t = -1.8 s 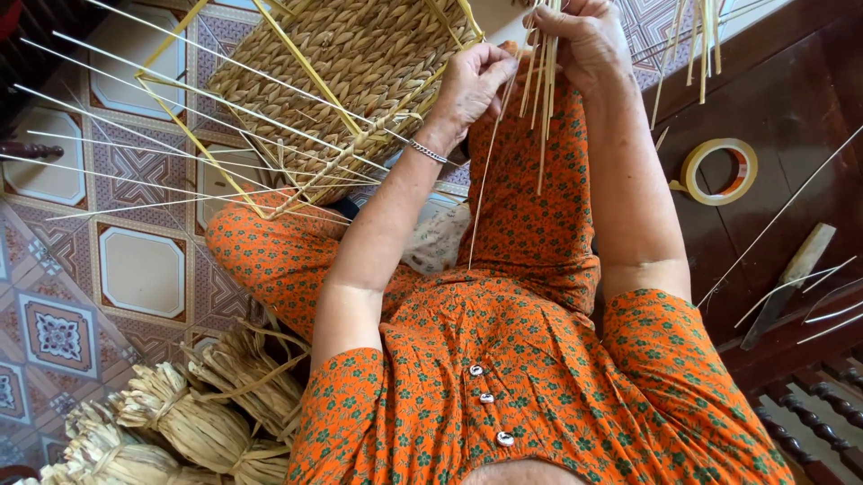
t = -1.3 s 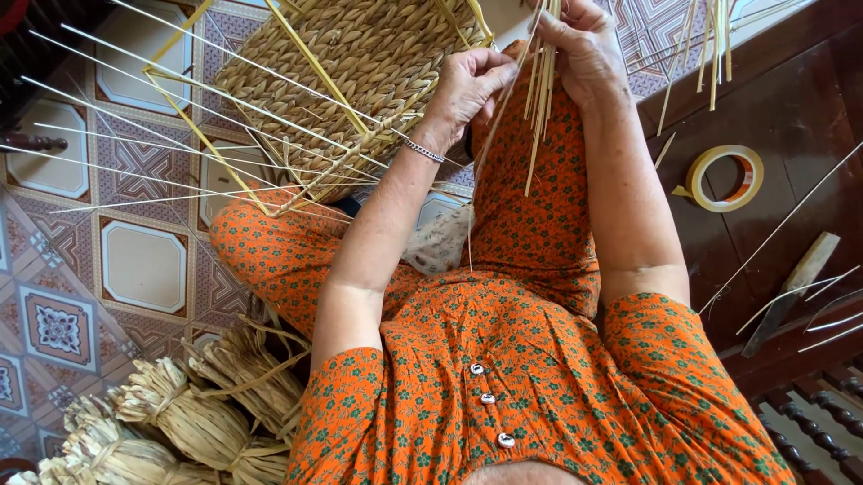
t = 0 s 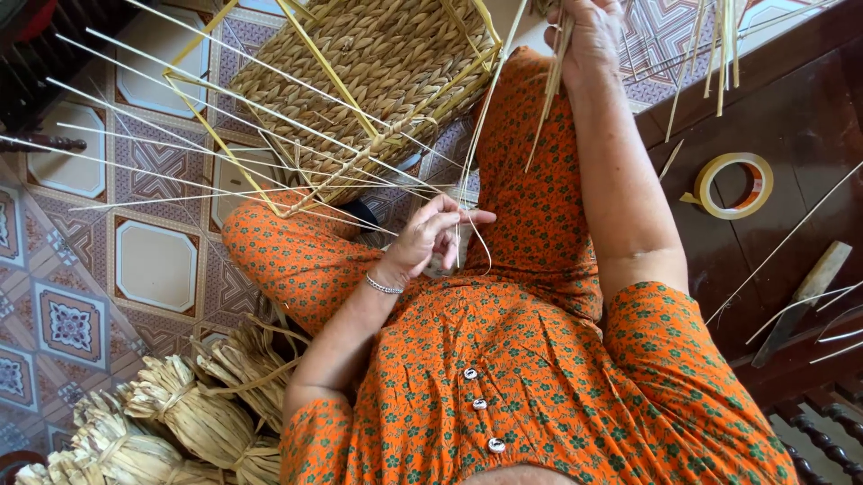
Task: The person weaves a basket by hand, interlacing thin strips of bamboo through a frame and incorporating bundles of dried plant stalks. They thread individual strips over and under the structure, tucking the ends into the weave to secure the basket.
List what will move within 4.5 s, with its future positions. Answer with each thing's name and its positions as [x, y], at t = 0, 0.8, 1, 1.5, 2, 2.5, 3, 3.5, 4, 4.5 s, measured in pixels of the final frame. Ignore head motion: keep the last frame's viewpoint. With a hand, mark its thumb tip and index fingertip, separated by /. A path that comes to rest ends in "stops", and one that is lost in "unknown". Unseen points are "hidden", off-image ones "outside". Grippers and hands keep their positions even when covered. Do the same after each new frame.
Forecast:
bundle of bamboo strips: [557, 61] [723, 24] [717, 20] [663, 49] stops
pair of thin bamboo strips: [480, 121] [364, 110] [277, 115] [355, 116] [412, 108] [415, 106] [429, 110] [422, 120] [407, 129] [285, 124]
left hand: [454, 210]/[459, 215] [309, 208]/[314, 211] [299, 205]/[302, 203] [366, 186]/[372, 189] [407, 197]/[415, 200] [411, 209]/[417, 217] [419, 237]/[426, 239] [396, 253]/[407, 254] [347, 265]/[356, 262] [203, 289]/[195, 285]
right hand: outside outside outside outside [407, 83]/[400, 84] [421, 65]/[410, 70] [436, 35]/[420, 32] [455, 5]/[439, 9] unknown

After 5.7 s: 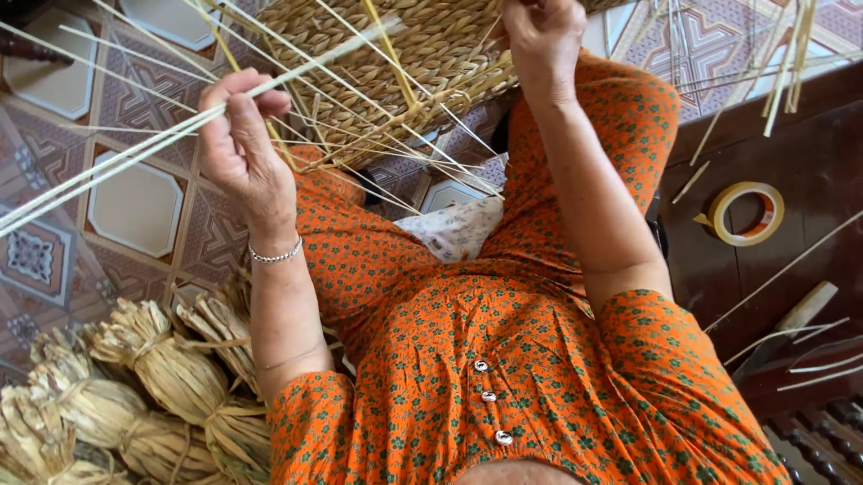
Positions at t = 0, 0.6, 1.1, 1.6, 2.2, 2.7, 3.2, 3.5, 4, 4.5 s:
woven basket with yellow frame: [384, 57] [384, 57] [384, 57] [384, 57] [368, 60] [367, 76] [359, 77] [359, 68] [365, 65] [365, 61]
pair of thin bamboo strips: [189, 125] outside outside [425, 41] [420, 35] [406, 50] [435, 68] [424, 53] [420, 46] [415, 43]
flat dried plant strand: hidden hidden hidden [451, 97] [455, 90] [453, 93] [451, 96] [450, 97] [447, 42] [481, 46]
left hand: [242, 96]/[258, 76] [335, 10]/[346, 5] outside [434, 31]/[439, 43] [442, 64]/[443, 65] [439, 75]/[433, 70] [443, 74]/[447, 70] [441, 72]/[444, 61] [443, 76]/[440, 81] [440, 68]/[441, 74]
right hand: outside/[501, 1] [774, 109]/[812, 48] [827, 140]/[843, 103] [483, 119]/[486, 94] [475, 98]/[484, 102] unknown

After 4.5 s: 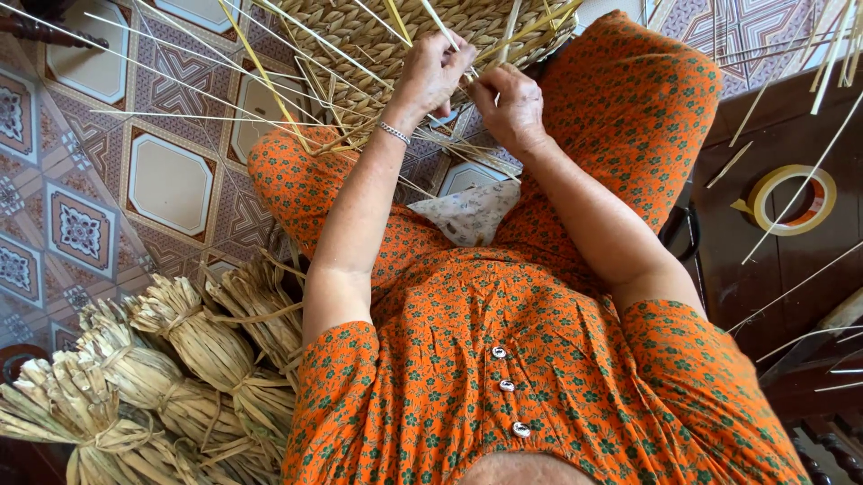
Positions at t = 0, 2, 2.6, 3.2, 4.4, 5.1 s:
woven basket with yellow frame: [388, 48] [389, 45] [386, 45] [385, 47] [387, 47] [407, 27]
pair of thin bamboo strips: [441, 27] [464, 25] [444, 24] [461, 22] [478, 17] [418, 2]
flat dried plant strand: [511, 30] [496, 51] [527, 107] [497, 71] [502, 39] [513, 96]
left hand: [467, 54]/[467, 60] [476, 70]/[481, 62] [478, 64]/[469, 40] [478, 70]/[483, 63] [478, 79]/[487, 75] [475, 58]/[477, 39]
right hand: [476, 89]/[480, 89] outside/[552, 6] [495, 45]/[489, 61] outside/[546, 12] outside [649, 35]/[617, 31]

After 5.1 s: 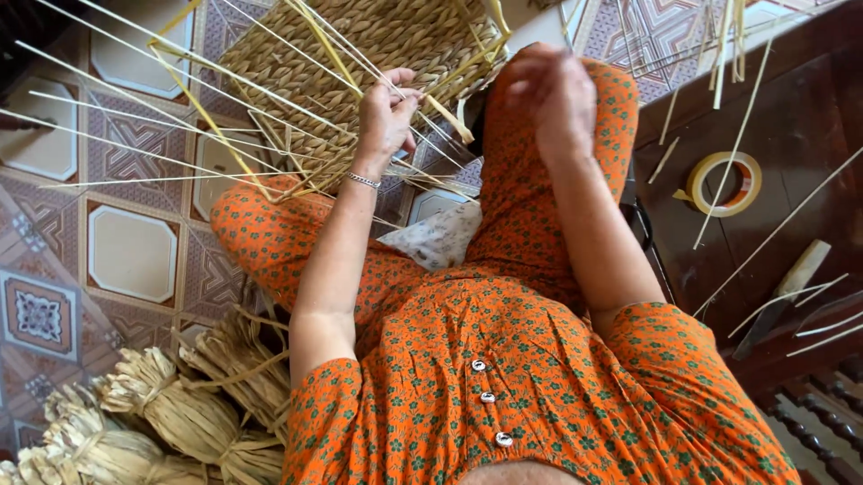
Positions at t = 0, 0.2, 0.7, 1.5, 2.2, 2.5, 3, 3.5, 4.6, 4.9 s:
woven basket with yellow frame: [344, 74] [350, 69] [354, 78] [354, 78] [354, 78] [334, 88] [333, 82] [337, 87] [337, 77] [332, 79]
pair of thin bamboo strips: [353, 51] [348, 50] [333, 46] stops
pair of thin bamboo strips: hidden [571, 10] [538, 65] [440, 87] [393, 62] [395, 53] [382, 42] [398, 47] [385, 44] [379, 46]
flat dried plant strand: [450, 119] [450, 119] [450, 119] [450, 119] [440, 117] [442, 107] [478, 76] hidden [434, 95] [441, 95]
left hand: [414, 93]/[414, 76] [417, 96]/[410, 76] [433, 118]/[432, 111] [400, 224]/[403, 218] [383, 41]/[382, 32] [402, 62]/[406, 60] [412, 72]/[408, 65] [423, 82]/[427, 77] [423, 78]/[424, 75] [421, 85]/[426, 61]
right hand: [558, 55]/[532, 55] [574, 23]/[560, 34] [500, 141]/[496, 150] outside [452, 144]/[463, 109] [466, 108]/[471, 127] [487, 1]/[465, 14] unknown

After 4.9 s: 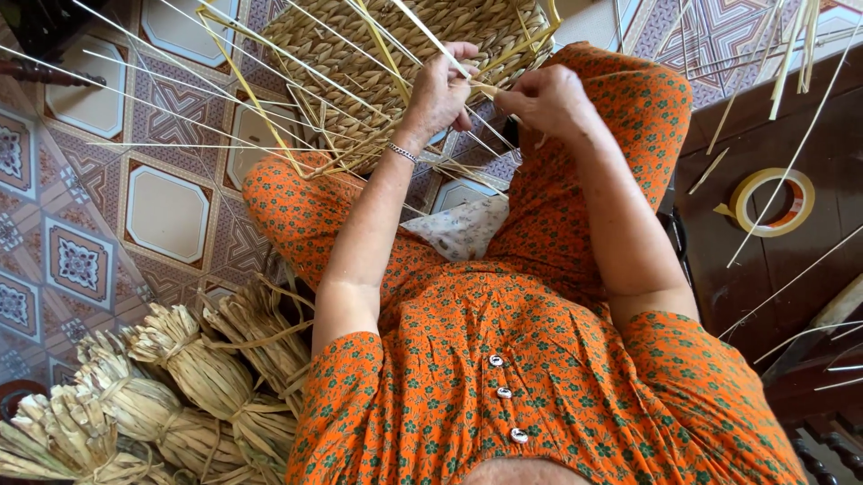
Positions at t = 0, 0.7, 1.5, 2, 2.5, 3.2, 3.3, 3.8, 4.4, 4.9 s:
woven basket with yellow frame: [378, 65] [377, 63] [376, 62] [380, 63] [392, 51] [407, 54] stops
pair of thin bamboo strips: [429, 34] [472, 30] [456, 27] [462, 26] [434, 19] [415, 16] stops
pair of thin bamboo strips: hidden hidden hidden hidden hidden [636, 60] [608, 93] [567, 97] [423, 84] [447, 58]
flat dried plant strand: [488, 90] [477, 50] [524, 76] [510, 63] [500, 81] [529, 93] stops
left hand: [466, 77]/[475, 52] [477, 76]/[481, 67] [480, 69]/[483, 48] [478, 79]/[489, 74] [480, 72]/[484, 58] [470, 90]/[438, 46] [476, 97]/[469, 78] [534, 122]/[542, 121] [442, 136]/[446, 116] outside
right hand: [504, 98]/[517, 107] [495, 18]/outside outside [511, 73]/[513, 60] [523, 99]/[524, 101] [600, 110]/[595, 99] [553, 156]/[551, 152] [508, 204]/[503, 177] [649, 68]/[644, 55] [521, 126]/[546, 81]

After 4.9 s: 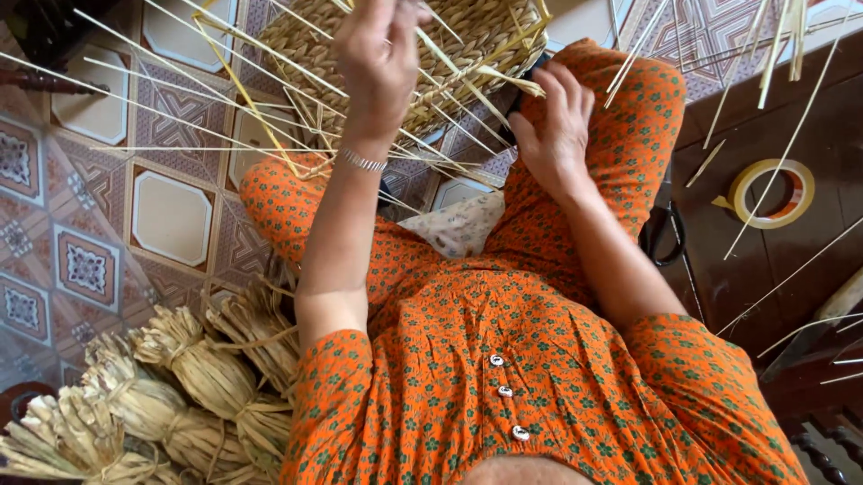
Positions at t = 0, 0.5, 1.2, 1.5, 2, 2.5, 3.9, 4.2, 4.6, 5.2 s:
pair of thin bamboo strips: [438, 54] [454, 18] [450, 12] [460, 20] [494, 18] [456, 18] [467, 9] [470, 8] [511, 12] [441, 4]
flat dried plant strand: [515, 82] [497, 77] [487, 17] [475, 9] [458, 16] [488, 75] [504, 64] [515, 15] [517, 66] [531, 81]
left hand: outside [475, 37]/[475, 42] [480, 58]/[481, 50] [482, 59]/[488, 56] [482, 64]/[483, 65] [473, 67]/[481, 52] [491, 61]/[493, 38] [497, 56]/[500, 41] [497, 61]/[502, 62] [494, 57]/[495, 45]
right hand: [516, 123]/[538, 76] [511, 89]/[523, 102] outside/[503, 16] [502, 72]/[500, 64] [496, 87]/[504, 83] [501, 80]/[499, 85] [512, 71]/[523, 76] [527, 4]/[509, 19] [536, 28]/[524, 48] [575, 93]/[568, 77]

